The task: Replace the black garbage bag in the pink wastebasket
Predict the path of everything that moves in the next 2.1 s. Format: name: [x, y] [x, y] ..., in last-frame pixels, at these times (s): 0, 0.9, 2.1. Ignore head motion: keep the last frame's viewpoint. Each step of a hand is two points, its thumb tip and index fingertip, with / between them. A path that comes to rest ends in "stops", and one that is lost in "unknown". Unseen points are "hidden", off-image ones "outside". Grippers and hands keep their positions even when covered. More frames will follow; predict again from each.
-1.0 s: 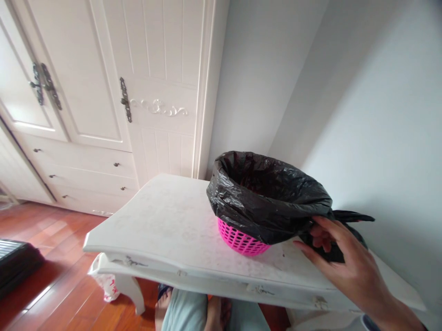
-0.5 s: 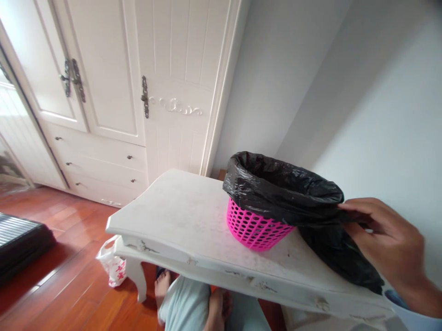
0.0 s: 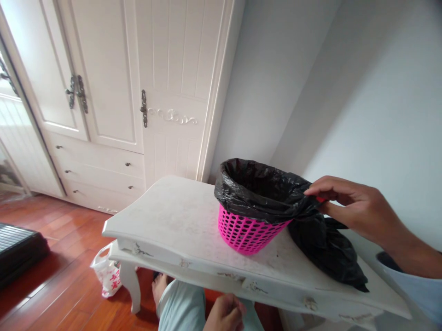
black garbage bag: [266, 191] [275, 186] [262, 183]
pink plastic wastebasket: [249, 229] [253, 224] [271, 229]
right hand: [309, 198]/[307, 197] [311, 199]/[302, 188] [286, 175]/[286, 166]

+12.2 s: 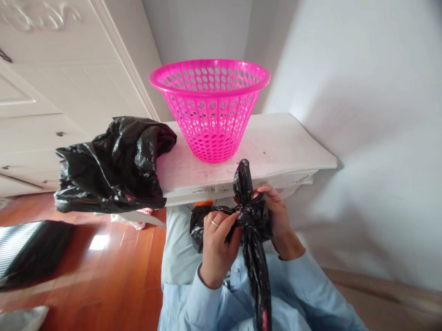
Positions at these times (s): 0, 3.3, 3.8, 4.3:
black garbage bag with trash inside: [243, 225] [200, 221] [197, 215] [200, 214]
left hand: [237, 223]/[241, 213] [189, 222]/[201, 217] unknown
right hand: [261, 195]/[258, 192] [247, 201]/[238, 190] [227, 204]/[221, 205] [225, 201]/[216, 205]

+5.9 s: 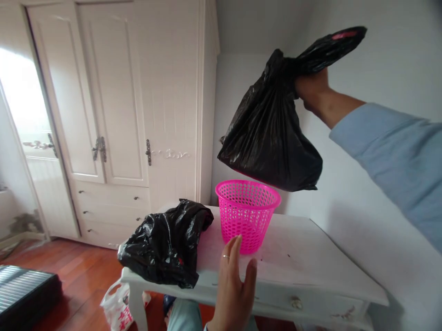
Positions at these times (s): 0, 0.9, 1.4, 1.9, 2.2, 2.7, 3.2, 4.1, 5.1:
black garbage bag with trash inside: [273, 133] [246, 184] [253, 190] [255, 192] [250, 195] [246, 198] [244, 204] [247, 196] [252, 195]
left hand: [247, 261]/[239, 238] [227, 215]/[221, 201] [241, 194]/[235, 201] unknown
right hand: [318, 78]/[304, 74] [260, 153]/[256, 151] [261, 176]/[260, 174] [258, 178]/[260, 178] [257, 185]/[259, 184] [256, 193]/[266, 192] [257, 196]/[254, 193] [264, 190]/[262, 191] [271, 187]/[266, 179]

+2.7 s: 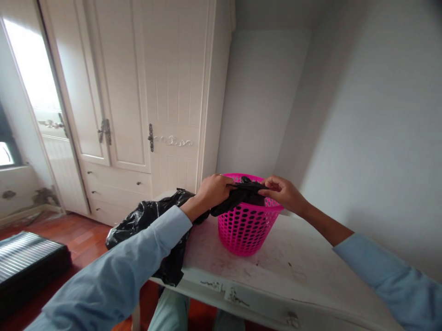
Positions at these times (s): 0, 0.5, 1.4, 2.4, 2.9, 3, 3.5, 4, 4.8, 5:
black garbage bag with trash inside: [244, 195] [240, 202] [246, 193] [252, 193] [251, 183] [250, 183] [250, 194] [252, 203] [260, 210] [260, 211]
left hand: [231, 185]/[236, 189] [252, 194]/[254, 187] [229, 180]/[226, 184] [226, 192]/[231, 180] [213, 174]/[210, 184] [201, 178]/[196, 183] [183, 200]/[187, 205] [226, 251]/[229, 246] [232, 199]/[226, 188] [225, 196]/[228, 193]
right hand: [257, 191]/[270, 191] [258, 194]/[255, 190] [268, 188]/[265, 189] [276, 186]/[272, 175] [289, 182]/[289, 179] [298, 188]/[301, 182] [310, 198]/[312, 199] [293, 211]/[296, 207] [297, 207]/[298, 192] [298, 189]/[297, 188]

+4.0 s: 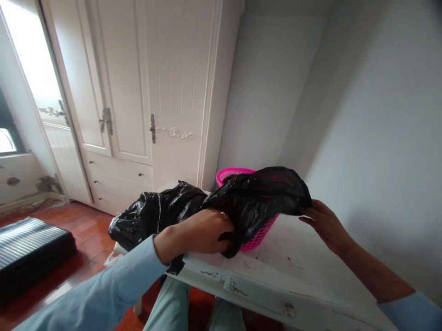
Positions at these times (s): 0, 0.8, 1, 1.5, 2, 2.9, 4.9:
black garbage bag with trash inside: [256, 198] [263, 205] [264, 206] [256, 205] [258, 207] [263, 225] [266, 204]
pink plastic wastebasket: [253, 230] [253, 230] [253, 230] [255, 240] [253, 248] [261, 220] [246, 243]
left hand: [228, 243]/[231, 238] [236, 192]/[229, 181] [228, 190]/[231, 186] [223, 179]/[229, 178] [228, 170]/[227, 164] [249, 259]/[240, 270] [267, 247]/[243, 228]
right hand: [297, 207]/[300, 203] [302, 203]/[304, 188] [305, 185]/[303, 184] [291, 180]/[294, 182] [297, 187]/[300, 190] [314, 217]/[303, 216] [311, 210]/[312, 213]

